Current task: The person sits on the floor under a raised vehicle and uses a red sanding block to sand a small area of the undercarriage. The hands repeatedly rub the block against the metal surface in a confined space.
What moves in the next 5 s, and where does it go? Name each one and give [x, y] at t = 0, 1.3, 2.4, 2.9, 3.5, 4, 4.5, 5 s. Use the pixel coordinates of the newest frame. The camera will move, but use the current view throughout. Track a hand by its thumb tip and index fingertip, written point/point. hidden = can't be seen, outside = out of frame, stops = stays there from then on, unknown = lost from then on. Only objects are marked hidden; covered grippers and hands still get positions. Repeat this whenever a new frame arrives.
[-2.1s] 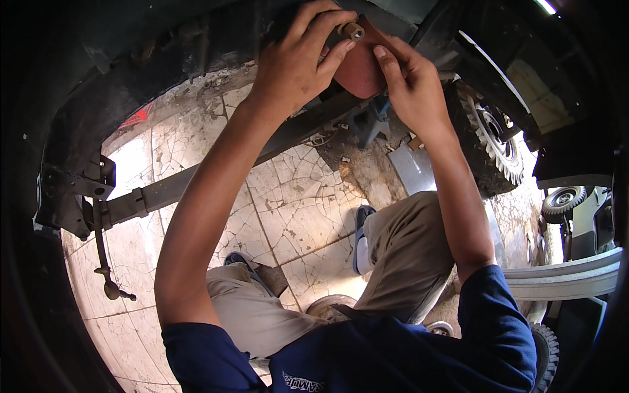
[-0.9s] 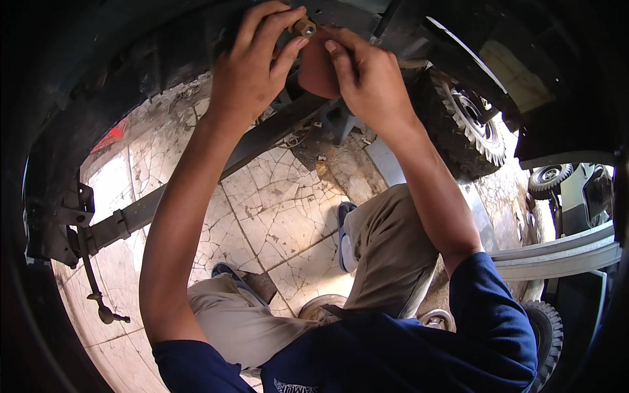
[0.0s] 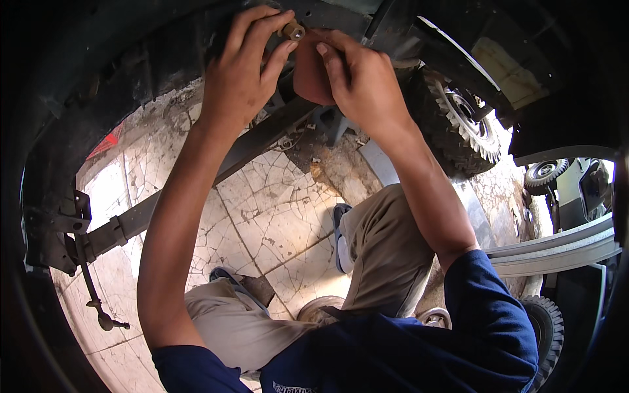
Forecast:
red sandpaper sheet: [313, 69] [317, 53] [311, 60] [313, 56] [318, 51] [321, 49] [317, 49] [312, 53]
right hand: [334, 41]/[320, 24] [328, 35]/[319, 17] [326, 40]/[315, 25] [330, 35]/[322, 19] [332, 37]/[322, 19] [337, 31]/[325, 11] [329, 37]/[318, 17] [330, 36]/[320, 19]

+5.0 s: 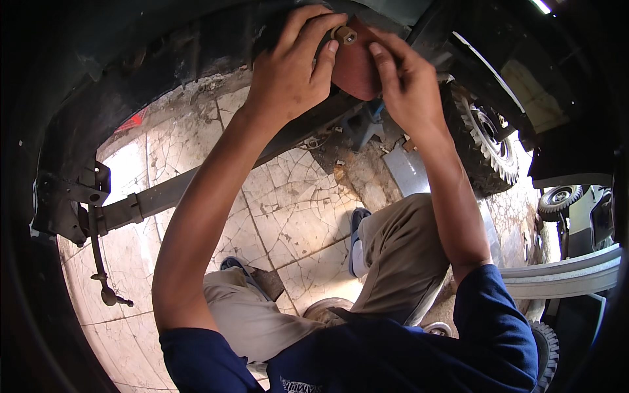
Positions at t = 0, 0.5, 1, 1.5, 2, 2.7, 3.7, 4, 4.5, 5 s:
red sandpaper sheet: [357, 63] [358, 66] [357, 73] [356, 69] [358, 69] [365, 62] [365, 63] [368, 59] stops
left hand: [331, 43]/[345, 19] [337, 45]/[339, 14] [335, 47]/[335, 25] [337, 46]/[336, 28] [330, 44]/[335, 28] [338, 47]/[340, 30] stops

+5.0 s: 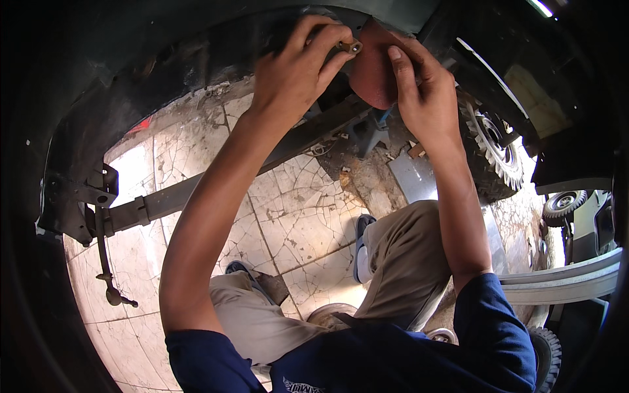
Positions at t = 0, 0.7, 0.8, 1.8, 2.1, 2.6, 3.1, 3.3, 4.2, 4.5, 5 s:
red sandpaper sheet: [374, 67] [363, 75] [367, 75] [344, 80] [352, 72] [345, 77] [356, 79] [358, 83] [362, 63] [362, 70] [360, 74]
brass hex fitting: [354, 46] [353, 46] [353, 45] [344, 43] [342, 44] [342, 47] [343, 38] [338, 38] [345, 43] stops
left hand: [347, 55]/[348, 36] [347, 55]/[347, 35] [344, 54]/[344, 34] [311, 59]/[317, 27] [310, 57]/[320, 30] [307, 57]/[321, 36] [315, 56]/[314, 27] [309, 54]/[312, 26] [279, 158]/[293, 153] [241, 159]/[243, 152] [213, 160]/[213, 153]
right hand: [386, 54]/[379, 38] [380, 59]/[371, 44] [384, 55]/[376, 39] [362, 77]/[351, 60] [372, 71]/[362, 54] [365, 76]/[357, 59] [370, 78]/[359, 59] [372, 82]/[360, 62] [384, 61]/[355, 31] [388, 65]/[362, 37] [384, 63]/[370, 36]

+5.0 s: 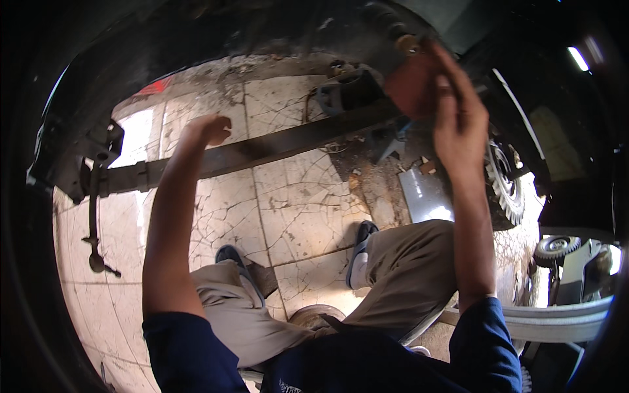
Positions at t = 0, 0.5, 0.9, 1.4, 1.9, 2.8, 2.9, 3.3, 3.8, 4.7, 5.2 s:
left hand: [227, 136]/[228, 129] [214, 127]/[214, 119] [217, 129]/[218, 122] [219, 128]/[218, 120] [222, 129]/[222, 122] [222, 145]/[219, 139] [234, 149]/[227, 150] [245, 159]/[235, 152] [242, 155]/[235, 145] [243, 156]/[235, 146] [242, 150]/[236, 145]

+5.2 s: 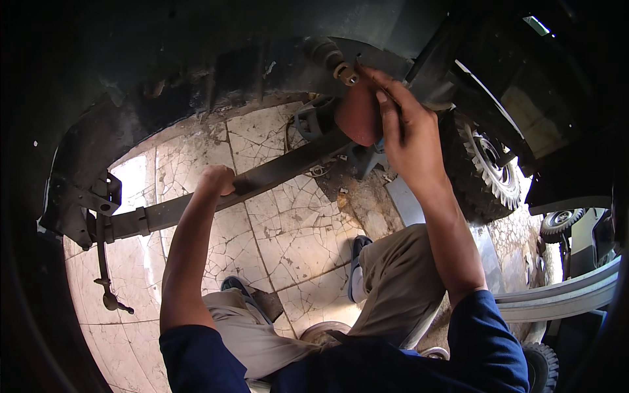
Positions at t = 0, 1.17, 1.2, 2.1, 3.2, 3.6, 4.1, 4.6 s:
left hand: [230, 187]/[224, 183] [349, 89]/[339, 62] [349, 91]/[339, 64] [356, 87]/[348, 70] [347, 86]/[349, 67] [343, 87]/[346, 72] stops
right hand: [384, 101]/[370, 70] [377, 91]/[366, 71] [377, 93]/[366, 73] [376, 85]/[363, 64] [371, 90]/[365, 69] [373, 94]/[361, 64] stops

